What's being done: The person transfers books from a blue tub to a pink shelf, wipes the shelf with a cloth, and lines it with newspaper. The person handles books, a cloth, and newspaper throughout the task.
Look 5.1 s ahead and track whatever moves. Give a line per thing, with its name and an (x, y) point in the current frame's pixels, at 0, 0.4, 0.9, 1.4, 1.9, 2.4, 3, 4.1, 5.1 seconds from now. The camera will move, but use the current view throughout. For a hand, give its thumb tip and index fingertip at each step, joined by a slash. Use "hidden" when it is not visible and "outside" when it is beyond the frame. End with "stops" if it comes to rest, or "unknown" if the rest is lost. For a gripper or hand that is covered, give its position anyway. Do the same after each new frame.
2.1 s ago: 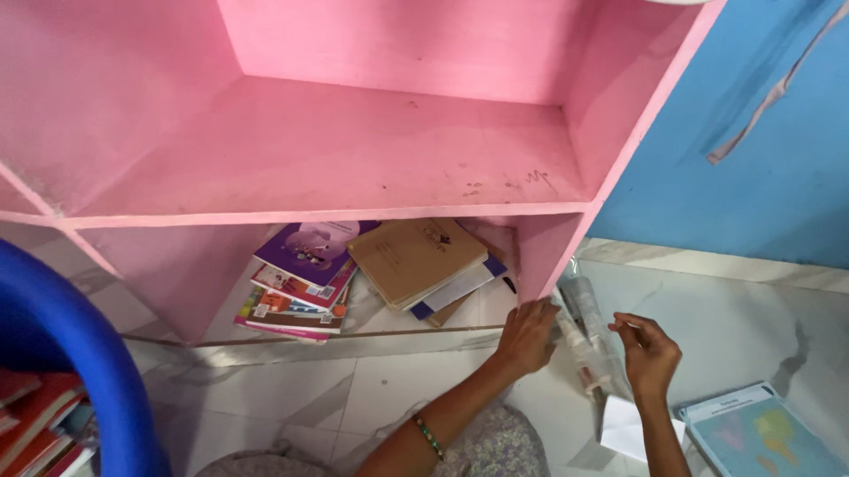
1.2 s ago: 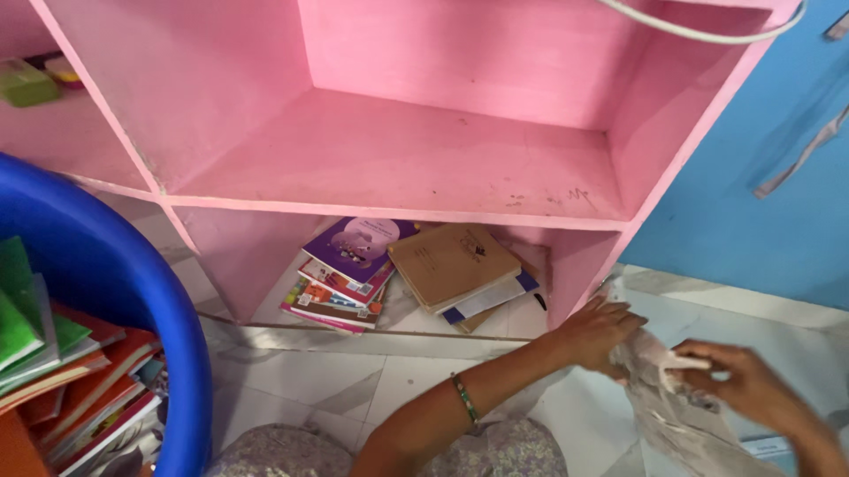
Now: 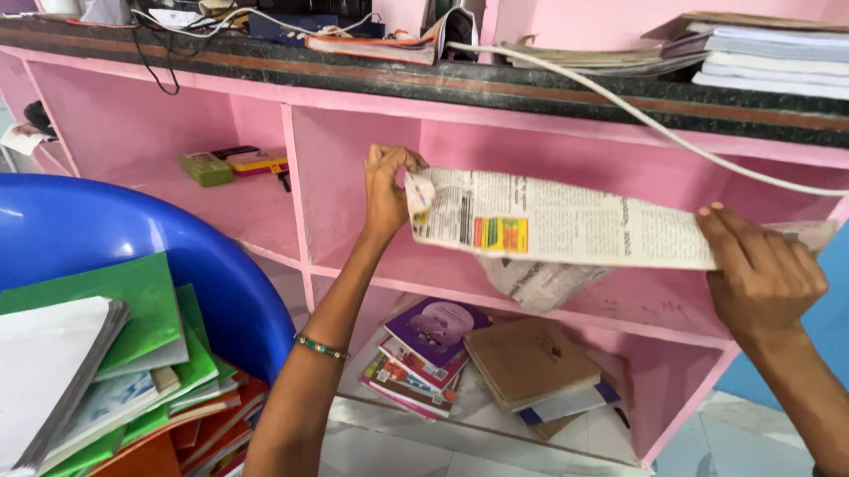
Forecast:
worn, crumpled newspaper sheet: (564, 228) (524, 262) (520, 264) (512, 281) (518, 278) (519, 278) (526, 305) (515, 274) (536, 334)
left hand: (429, 177)/(412, 171) (409, 237)/(424, 223) (489, 265)/(487, 249) (436, 259)/(411, 238) (435, 256)/(409, 235) (434, 254)/(410, 234) (471, 382)/(476, 298) (374, 276)/(388, 267) (396, 212)/(387, 204)
right hand: (738, 229)/(709, 213) (640, 311)/(604, 282) (503, 264)/(496, 261) (602, 270)/(616, 258) (485, 243)/(493, 230) (604, 258)/(622, 250) (638, 299)/(646, 280) (651, 328)/(614, 304) (706, 298)/(718, 284)

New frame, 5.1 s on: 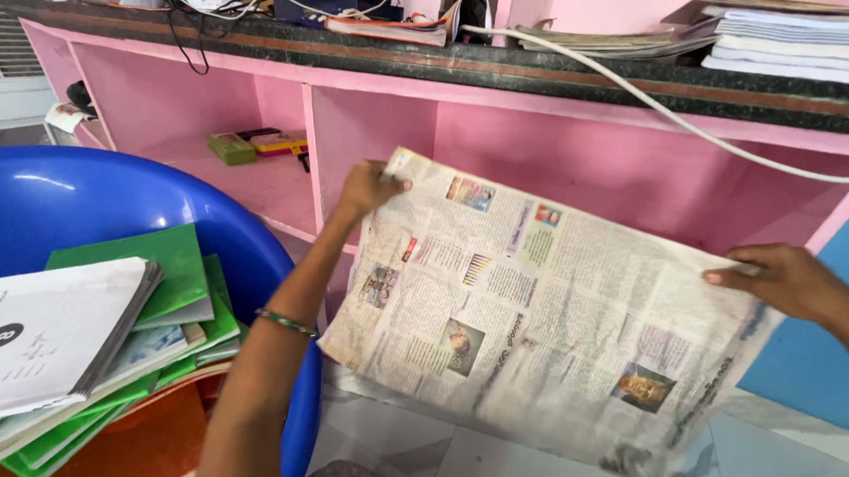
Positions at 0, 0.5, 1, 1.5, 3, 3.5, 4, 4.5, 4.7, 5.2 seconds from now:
worn, crumpled newspaper sheet: (537, 311) (537, 252) (528, 241) (524, 240) (488, 238) (492, 242) (495, 239) (494, 237) (490, 236) (493, 242)
left hand: (407, 188)/(399, 180) (417, 160)/(415, 160) (445, 188)/(433, 179) (451, 252)/(458, 217) (434, 244)/(401, 214) (428, 255)/(405, 218) (433, 240)/(413, 219) (437, 242)/(410, 208) stops
right hand: (711, 284)/(725, 271) (634, 212)/(646, 207) (611, 219)/(633, 222) (569, 271)/(565, 238) (600, 294)/(608, 288) (412, 213)/(411, 240) (575, 259)/(592, 254) (414, 205)/(418, 205) (413, 208)/(421, 197) (509, 215)/(525, 205)

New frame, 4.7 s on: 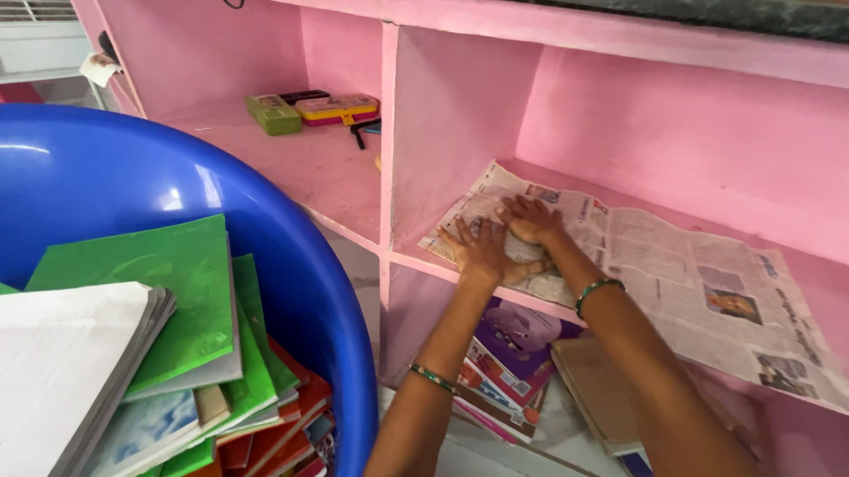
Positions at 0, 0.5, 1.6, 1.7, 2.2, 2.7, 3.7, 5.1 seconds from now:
worn, crumpled newspaper sheet: (613, 265) (614, 272) (620, 274) (628, 273) (631, 276) (637, 273) (619, 276) (616, 270)
left hand: (544, 269)/(500, 218) (552, 273)/(508, 222) (533, 269)/(494, 224) (524, 261)/(486, 221) (510, 231)/(490, 213) (570, 264)/(545, 236) (522, 262)/(489, 223) (526, 272)/(482, 220)
right hand: (499, 212)/(507, 196) (632, 232)/(651, 218) (632, 281)/(658, 270) (686, 297)/(711, 287) (773, 327)/(804, 301) (698, 378)/(686, 321) (716, 291)/(729, 293) (620, 234)/(638, 221)

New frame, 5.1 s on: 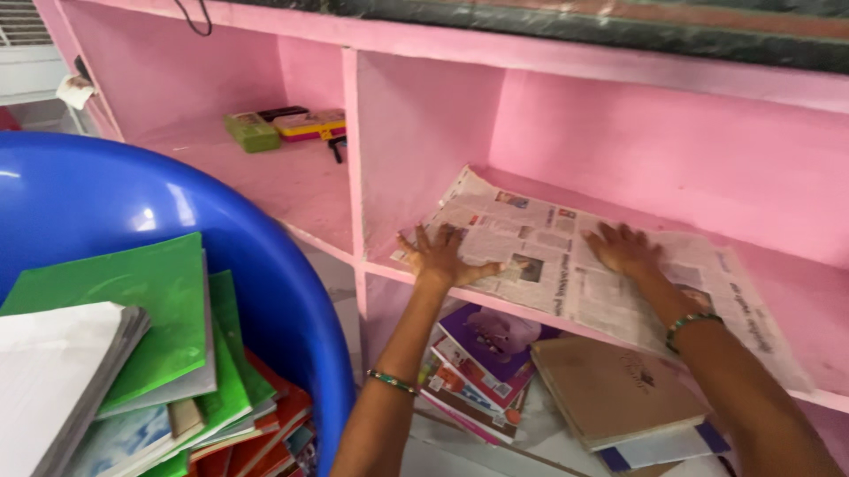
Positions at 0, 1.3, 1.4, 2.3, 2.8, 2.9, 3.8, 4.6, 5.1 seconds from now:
worn, crumpled newspaper sheet: (581, 269) (598, 278) (599, 280) (635, 297) (635, 297) (635, 297) outside outside outside
left hand: (499, 275)/(456, 228) (498, 277)/(454, 229) (495, 274)/(450, 229) (431, 266)/(396, 236) (514, 400)/(465, 332) (496, 421)/(446, 346) outside outside outside
right hand: (586, 235)/(603, 223) (636, 302)/(659, 286) (675, 319)/(690, 305) outside (661, 440)/(708, 397) (635, 405)/(669, 358) outside outside outside

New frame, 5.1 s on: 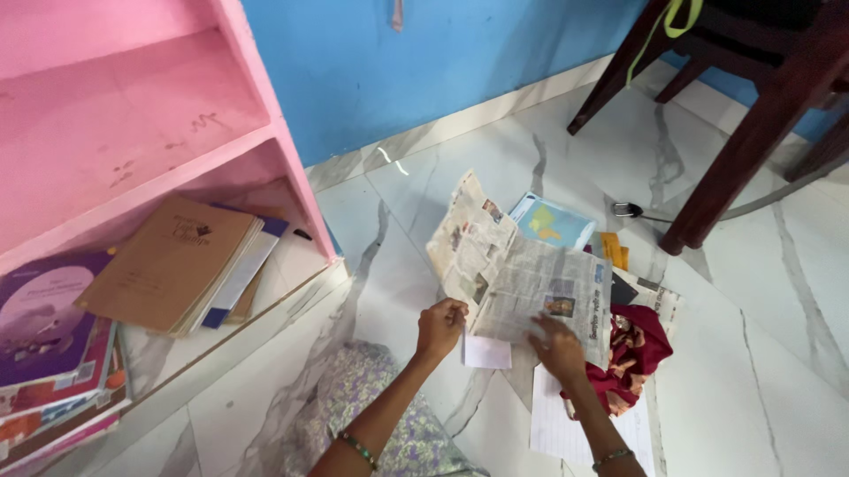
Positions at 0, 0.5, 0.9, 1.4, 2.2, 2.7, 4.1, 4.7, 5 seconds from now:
colourful newspaper with red masthead: (654, 299) (658, 297) (674, 254) (562, 213) outside outside outside outside outside
left hand: (461, 309)/(465, 308) (518, 327)/(520, 312) (521, 324)/(522, 311) (539, 280)/(503, 215) outside outside outside outside outside
right hand: (537, 334)/(540, 319) (661, 325)/(658, 335) (713, 264)/(703, 259) (571, 181)/(568, 175) (24, 156)/outside outside (177, 83)/(199, 83) (119, 45)/(135, 28) outside

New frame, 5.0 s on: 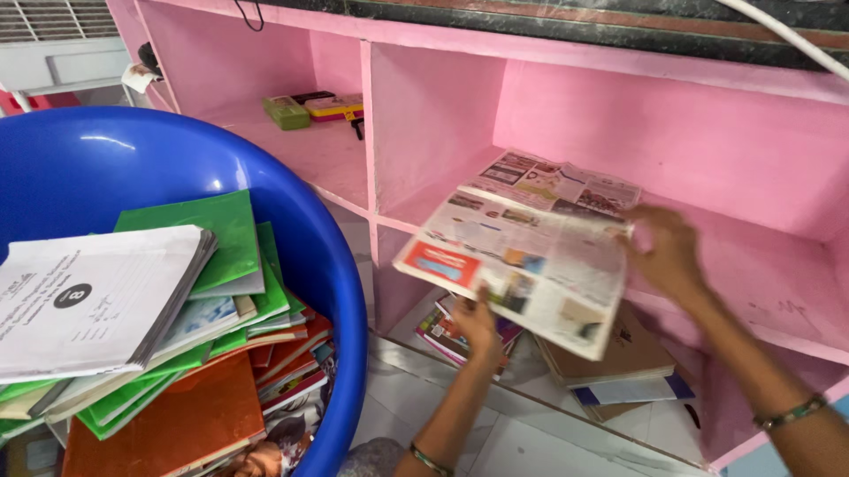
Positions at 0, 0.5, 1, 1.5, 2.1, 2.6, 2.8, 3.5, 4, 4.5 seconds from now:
colourful newspaper with red masthead: (537, 232) (532, 241) (532, 247) (530, 248) (528, 247) (529, 248) (530, 248) (622, 282) (608, 276) (602, 254)
left hand: (483, 284)/(478, 280) (393, 301)/(404, 278) (379, 270)/(406, 263) (380, 271)/(401, 266) (377, 271)/(397, 266) (394, 273)/(396, 273) (405, 269)/(402, 276) (380, 278)/(383, 274) (358, 257)/(363, 256) (383, 213)/(382, 219)
right hand: (615, 240)/(620, 224) (487, 316)/(492, 298) (420, 292)/(425, 278) (418, 292)/(424, 279) (402, 290)/(413, 276) (402, 288)/(411, 275) (408, 280)/(412, 273) outside outside outside/(847, 392)

